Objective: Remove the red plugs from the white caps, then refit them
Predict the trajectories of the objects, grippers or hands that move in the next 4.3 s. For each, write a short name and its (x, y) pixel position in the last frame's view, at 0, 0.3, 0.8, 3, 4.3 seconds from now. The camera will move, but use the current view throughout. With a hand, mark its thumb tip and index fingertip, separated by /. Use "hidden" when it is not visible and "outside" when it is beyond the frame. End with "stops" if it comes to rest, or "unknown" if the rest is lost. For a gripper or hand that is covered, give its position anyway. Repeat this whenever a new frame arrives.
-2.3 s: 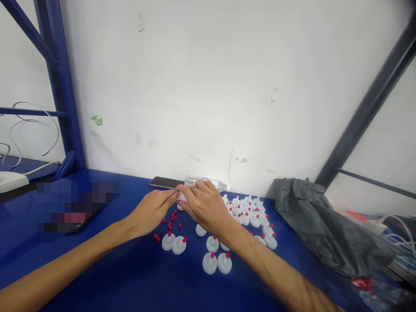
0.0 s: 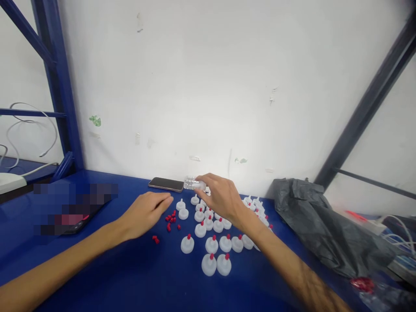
white cap: (202, 186) (182, 213) (169, 243) stops
white cap: (187, 245) (187, 245) (187, 245) (223, 178) (185, 239)
left hand: (173, 197)/(161, 210) (166, 210)/(162, 215) (169, 204)/(167, 212) (159, 176)/(148, 189) (172, 203)/(174, 208)
right hand: (194, 190)/(193, 181) (177, 217)/(175, 212) (177, 248)/(184, 226) (214, 181)/(211, 177) (200, 205)/(200, 205)

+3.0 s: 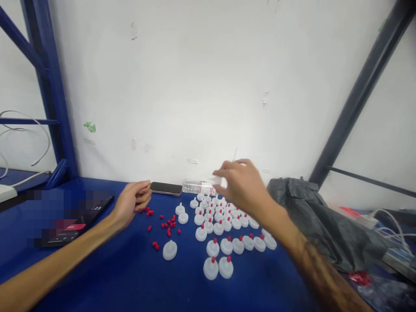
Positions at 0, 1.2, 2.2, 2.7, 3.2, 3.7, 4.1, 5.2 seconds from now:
white cap: (222, 182) (186, 246) stops
white cap: (200, 211) (198, 210) (183, 204) (184, 199) (182, 203) (183, 200) (214, 180) (190, 212)
left hand: (158, 182)/(147, 197) (172, 209)/(173, 215) (180, 197)/(170, 212) (179, 193)/(168, 210) (173, 197)/(163, 214) (178, 196)/(169, 212) (166, 188)/(155, 203) (164, 219)/(165, 222)
right hand: (212, 185)/(209, 182) (200, 210)/(199, 210) (184, 206)/(182, 204) (184, 200)/(178, 198) (180, 206)/(178, 200) (180, 205)/(177, 196) (213, 179)/(211, 177) (214, 214)/(213, 210)

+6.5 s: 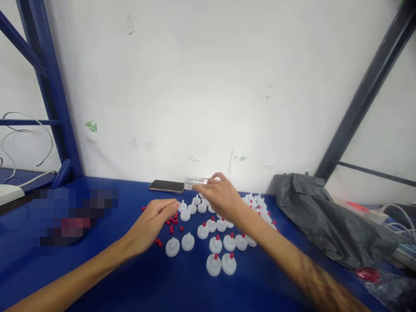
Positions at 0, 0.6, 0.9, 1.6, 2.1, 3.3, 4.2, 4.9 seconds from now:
white cap: (205, 195) (202, 207) (202, 207) (202, 207) (202, 207) (202, 207) (202, 207) hidden
white cap: hidden hidden (213, 207) (205, 202) (189, 211) (214, 198) hidden hidden
left hand: (178, 200)/(163, 216) (174, 208)/(176, 212) (170, 209)/(172, 211) (178, 210)/(176, 218) (181, 209)/(174, 220) (169, 207)/(169, 213) (167, 210)/(171, 212) (169, 211)/(171, 212)
right hand: (208, 193)/(196, 191) (209, 213)/(209, 213) (213, 199)/(215, 200) (202, 207)/(202, 205) (183, 221)/(181, 204) (210, 195)/(212, 193) (215, 205)/(213, 205) (208, 231)/(204, 226)

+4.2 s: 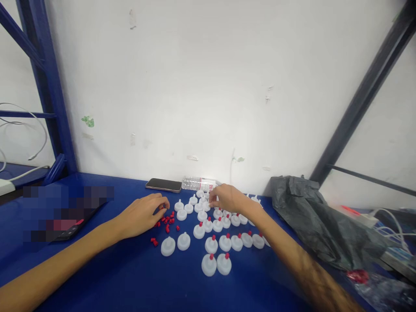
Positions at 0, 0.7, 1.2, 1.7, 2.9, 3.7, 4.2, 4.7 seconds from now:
white cap: (198, 231) (198, 232) (193, 216) (185, 212) (191, 218) stops
white cap: (207, 226) (207, 226) (207, 226) (207, 226) (207, 226) (201, 220) (194, 229) (222, 203)
red plug: (200, 224) (200, 225) (187, 212) hidden hidden hidden hidden hidden
red plug: hidden hidden hidden hidden (209, 220) (194, 223) hidden hidden
left hand: (164, 209)/(167, 211) (165, 210)/(167, 211) (181, 213)/(171, 219) (177, 209)/(173, 218) (166, 209)/(167, 215) (181, 215)/(179, 219) (189, 228)/(189, 233) unknown
right hand: (211, 206)/(210, 205) (204, 231)/(201, 226) (191, 219)/(191, 216) (183, 224)/(179, 205) (197, 206)/(199, 206) (198, 226)/(193, 219) (186, 239)/(184, 224) (217, 202)/(215, 201)

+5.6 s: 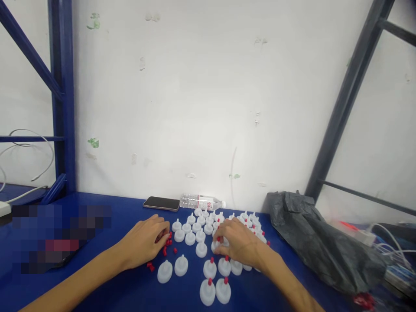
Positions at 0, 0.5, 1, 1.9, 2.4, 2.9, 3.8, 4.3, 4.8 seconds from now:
white cap: (216, 247) (229, 242) (217, 231) (196, 241) (228, 209) (214, 244) stops
white cap: hidden hidden hidden hidden hidden hidden (226, 243) (216, 224) (199, 248)
red plug: (220, 240) hidden hidden (185, 240) hidden hidden hidden hidden hidden
red plug: hidden hidden hidden hidden hidden hidden hidden (217, 221) (189, 247)
left hand: (166, 232)/(162, 241) (168, 228)/(163, 238) (173, 228)/(173, 232) (185, 244)/(183, 245) (171, 220)/(163, 236) (168, 224)/(172, 224) (163, 228)/(166, 231) (163, 226)/(167, 230) (188, 252)/(191, 248)
right hand: (214, 249)/(215, 247) (226, 254)/(221, 245) (216, 229)/(210, 228) (194, 259)/(193, 250) (225, 213)/(219, 207) (212, 240)/(211, 242) (227, 248)/(225, 241) (217, 229)/(213, 219) (195, 256)/(190, 241)

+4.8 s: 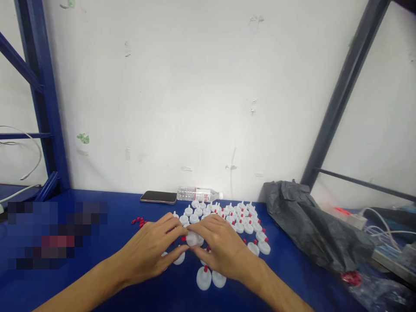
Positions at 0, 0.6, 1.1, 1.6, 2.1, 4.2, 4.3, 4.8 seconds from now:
white cap: (194, 238) (199, 224) (223, 214) hidden hidden hidden hidden hidden
white cap: hidden hidden hidden (223, 228) (220, 230) (214, 210) (229, 196) (221, 215)
left hand: (184, 243)/(186, 239) (174, 220)/(161, 237) (162, 215)/(160, 221) (158, 219)/(159, 224) (157, 221)/(158, 228) (162, 210)/(150, 228) (156, 204)/(143, 220) (161, 219)/(162, 223)
right hand: (191, 246)/(185, 233) (202, 230)/(195, 218) (220, 213)/(219, 213) (218, 226)/(219, 227) (214, 226)/(211, 227) (214, 211)/(209, 206) (227, 200)/(224, 194) (214, 215)/(214, 215)

